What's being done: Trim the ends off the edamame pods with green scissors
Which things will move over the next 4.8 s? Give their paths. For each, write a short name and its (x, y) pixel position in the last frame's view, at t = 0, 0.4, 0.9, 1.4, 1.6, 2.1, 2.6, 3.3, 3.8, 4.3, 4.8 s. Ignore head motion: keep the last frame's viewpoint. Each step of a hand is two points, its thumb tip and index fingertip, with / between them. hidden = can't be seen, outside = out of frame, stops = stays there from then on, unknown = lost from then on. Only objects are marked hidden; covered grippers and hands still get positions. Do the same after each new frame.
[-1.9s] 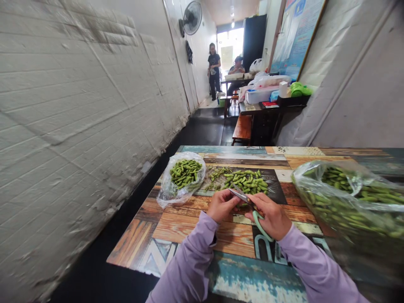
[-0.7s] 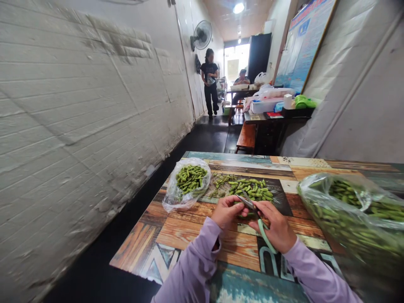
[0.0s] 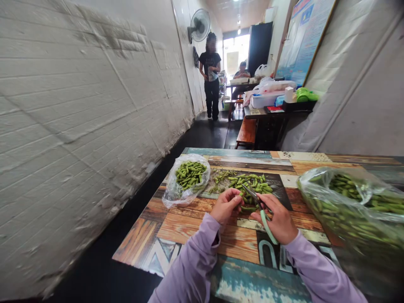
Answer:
green-handled scissors: (261, 211) (257, 215) (256, 215) (256, 215) (265, 210) (268, 208) (268, 207) (264, 210) (262, 212) (261, 213) (258, 216)
handful of edamame pods: (237, 195) (237, 196) (236, 197) (236, 198) (233, 193) (246, 203) (234, 200) (236, 196) (236, 196) (238, 195) (236, 198)
left hand: (243, 197)/(241, 198) (247, 201)/(243, 200) (248, 201)/(244, 201) (247, 201)/(242, 202) (240, 194)/(237, 194) (249, 210)/(249, 210) (242, 200)/(239, 199) (244, 197)/(245, 195) (245, 199)/(238, 198) (242, 195)/(242, 194) (246, 200)/(247, 201)
right hand: (255, 212)/(255, 196) (253, 217)/(250, 198) (251, 218)/(248, 200) (251, 218)/(248, 200) (258, 210)/(258, 194) (261, 205)/(262, 192) (260, 206)/(261, 193) (258, 208)/(257, 196) (256, 211)/(254, 196) (256, 212)/(254, 197) (253, 217)/(250, 198)

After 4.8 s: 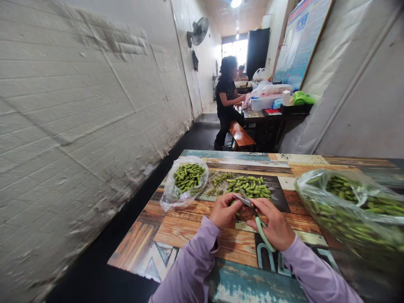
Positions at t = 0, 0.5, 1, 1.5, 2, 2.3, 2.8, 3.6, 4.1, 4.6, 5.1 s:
left hand: (244, 202)/(245, 203) (246, 203)/(247, 205) (244, 203)/(244, 207) (234, 194)/(231, 193) (238, 199)/(232, 193) (238, 199)/(232, 193) (241, 200)/(235, 196) (233, 196)/(230, 194) (238, 211)/(240, 211) (237, 203)/(238, 203) (238, 200)/(237, 200)

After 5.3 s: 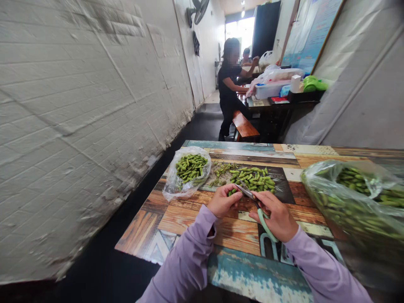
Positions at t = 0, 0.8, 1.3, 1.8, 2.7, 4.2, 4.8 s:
green-handled scissors: (259, 209) (259, 212) (262, 208) (258, 210) (258, 211) (275, 203) (269, 204)
right hand: (253, 212)/(250, 193) (253, 215)/(248, 196) (255, 209)/(253, 193) (252, 211)/(251, 193) (252, 215)/(248, 195) (265, 199)/(266, 185) (260, 203)/(261, 188)

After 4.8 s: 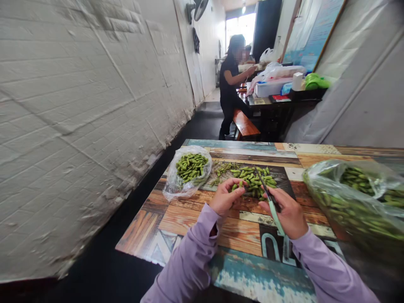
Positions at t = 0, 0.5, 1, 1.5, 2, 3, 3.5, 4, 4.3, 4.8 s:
green-handled scissors: (271, 204) (264, 209) (263, 209) (263, 209) (268, 203) stops
handful of edamame pods: (236, 187) (237, 189) (239, 191) (238, 190) (232, 183) (244, 187) (240, 185) (228, 185) (219, 186) (234, 191)
left hand: (248, 188)/(245, 185) (250, 192)/(248, 190) (253, 194)/(252, 193) (252, 193)/(251, 194) (241, 182)/(236, 182) (248, 189)/(242, 187) (246, 187)/(241, 186) (229, 176)/(227, 178) (225, 174)/(221, 178) (238, 194)/(238, 195)
right hand: (263, 203)/(263, 188) (257, 211)/(254, 191) (257, 211)/(254, 192) (257, 211)/(253, 192) (262, 202)/(262, 187) (257, 206)/(258, 189) (257, 206)/(257, 191) (260, 202)/(260, 189) stops

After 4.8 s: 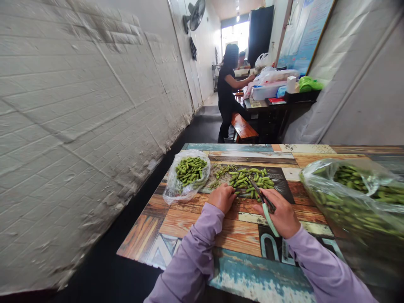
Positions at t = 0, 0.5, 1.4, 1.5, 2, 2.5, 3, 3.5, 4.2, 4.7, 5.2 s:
green-handled scissors: (264, 205) (265, 203) (259, 208) (259, 209) (261, 209) (262, 207) (259, 208) (258, 208) (259, 209) (273, 203) (270, 203)
handful of edamame pods: (232, 193) (225, 186) (233, 191) (234, 193) (231, 192) (227, 194) (231, 189) (232, 189) (232, 190) (228, 193) (222, 188)
left hand: (236, 196)/(236, 197) (235, 187)/(232, 187) (246, 192)/(245, 195) (246, 193)/(245, 195) (242, 190)/(240, 191) (235, 182)/(231, 185) (242, 190)/(237, 188) (243, 191)/(238, 189) (243, 192)/(239, 191) (234, 183)/(232, 186) (229, 184)/(227, 183)
right hand: (257, 204)/(257, 190) (258, 203)/(258, 190) (252, 211)/(250, 193) (252, 211)/(250, 193) (254, 208)/(252, 195) (255, 207)/(254, 192) (253, 211)/(251, 193) (252, 211)/(251, 193) (254, 212)/(250, 195) (261, 199)/(262, 185) (260, 201)/(260, 187)

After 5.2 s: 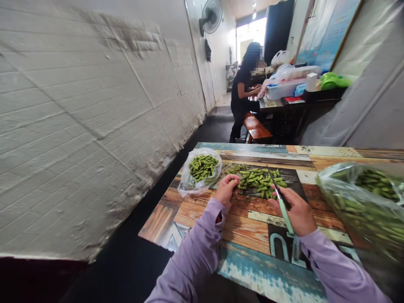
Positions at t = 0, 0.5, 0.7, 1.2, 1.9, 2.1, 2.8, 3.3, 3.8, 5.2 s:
green-handled scissors: (281, 202) (281, 201) (285, 199) (293, 194) (294, 194) (295, 194) (312, 190) (307, 193) (302, 196) (305, 191)
handful of edamame pods: (232, 184) (197, 162) hidden hidden hidden hidden hidden hidden hidden hidden
left hand: (240, 180)/(238, 180) (202, 156)/(202, 153) (209, 165)/(209, 163) (221, 229)/(220, 228) (250, 238)/(261, 247) (246, 192)/(250, 195) (305, 226)/(308, 227) outside/(341, 283) (313, 237)/(309, 216) (259, 198)/(258, 192)
right hand: (271, 199)/(272, 186) (271, 199)/(271, 187) (277, 196)/(277, 184) (284, 192)/(282, 181) (283, 192)/(280, 181) (284, 192)/(281, 182) (300, 187)/(297, 176) unknown

